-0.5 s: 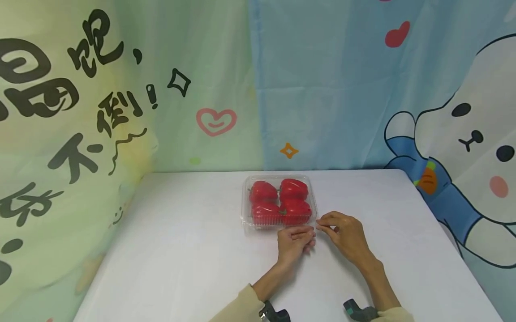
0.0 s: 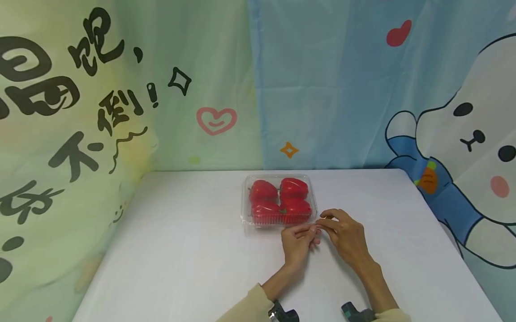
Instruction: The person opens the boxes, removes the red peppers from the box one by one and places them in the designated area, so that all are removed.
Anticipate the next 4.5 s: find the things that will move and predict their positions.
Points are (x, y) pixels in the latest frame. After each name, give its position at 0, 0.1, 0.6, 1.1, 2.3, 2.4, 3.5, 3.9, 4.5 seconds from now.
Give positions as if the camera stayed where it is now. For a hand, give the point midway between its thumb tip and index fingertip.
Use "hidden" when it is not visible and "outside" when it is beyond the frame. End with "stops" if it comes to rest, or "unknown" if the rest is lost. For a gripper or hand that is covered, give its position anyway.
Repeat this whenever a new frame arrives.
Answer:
right hand: (327, 222) (327, 221) (328, 220) (329, 217) (329, 217) (329, 217) (325, 216) (328, 205) (331, 174)

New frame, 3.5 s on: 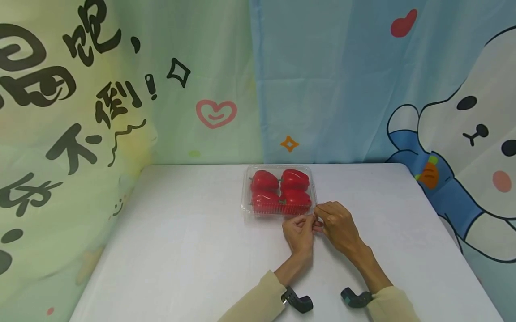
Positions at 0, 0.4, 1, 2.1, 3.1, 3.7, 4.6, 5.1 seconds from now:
clear plastic clamshell box: (279, 192) (280, 192) (280, 188) (279, 182) (279, 181) (279, 181) (279, 184) (280, 196)
right hand: (325, 210) (328, 200) (332, 168) (327, 138) (326, 132) (327, 133) (325, 133) (323, 139)

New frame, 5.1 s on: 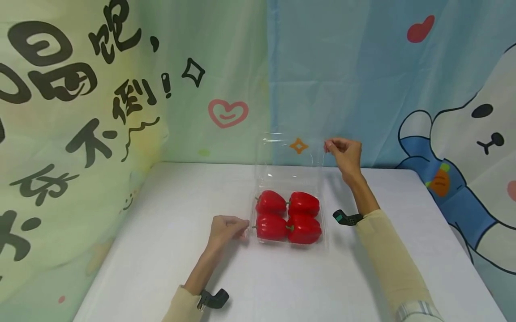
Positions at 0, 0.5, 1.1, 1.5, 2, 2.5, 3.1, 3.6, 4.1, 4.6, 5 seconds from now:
clear plastic clamshell box: (289, 198) (290, 209) (290, 214) stops
left hand: (258, 222) (259, 232) (259, 233) (259, 234) (259, 235) (257, 232) (252, 205) (260, 200) (263, 200) stops
right hand: (334, 142) (330, 155) (326, 165) (325, 168) (325, 170) (327, 173) (336, 173) (343, 179) (345, 197) (338, 210) (326, 226)

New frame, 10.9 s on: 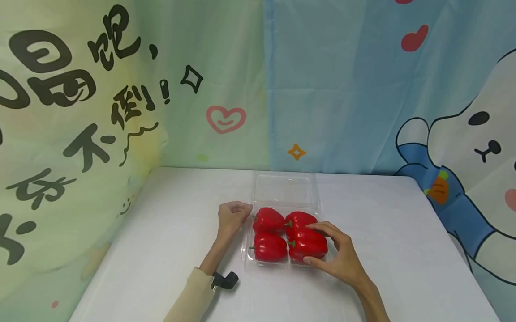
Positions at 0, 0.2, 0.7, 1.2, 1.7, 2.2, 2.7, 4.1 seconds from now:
right hand: (313, 237) (313, 237) (314, 237) (316, 237) (316, 236) (318, 236) (319, 236) (322, 233)

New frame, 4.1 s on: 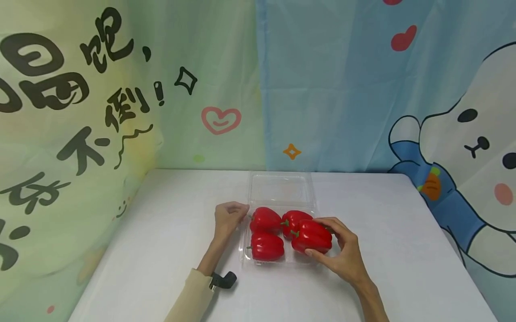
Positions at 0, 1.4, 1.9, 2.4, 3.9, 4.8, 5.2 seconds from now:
red bell pepper: (312, 237) (315, 233) (318, 230) (320, 229) (328, 220) (332, 217) (334, 217)
right hand: (318, 231) (321, 228) (324, 226) (326, 225) (334, 216) (340, 214) (342, 212)

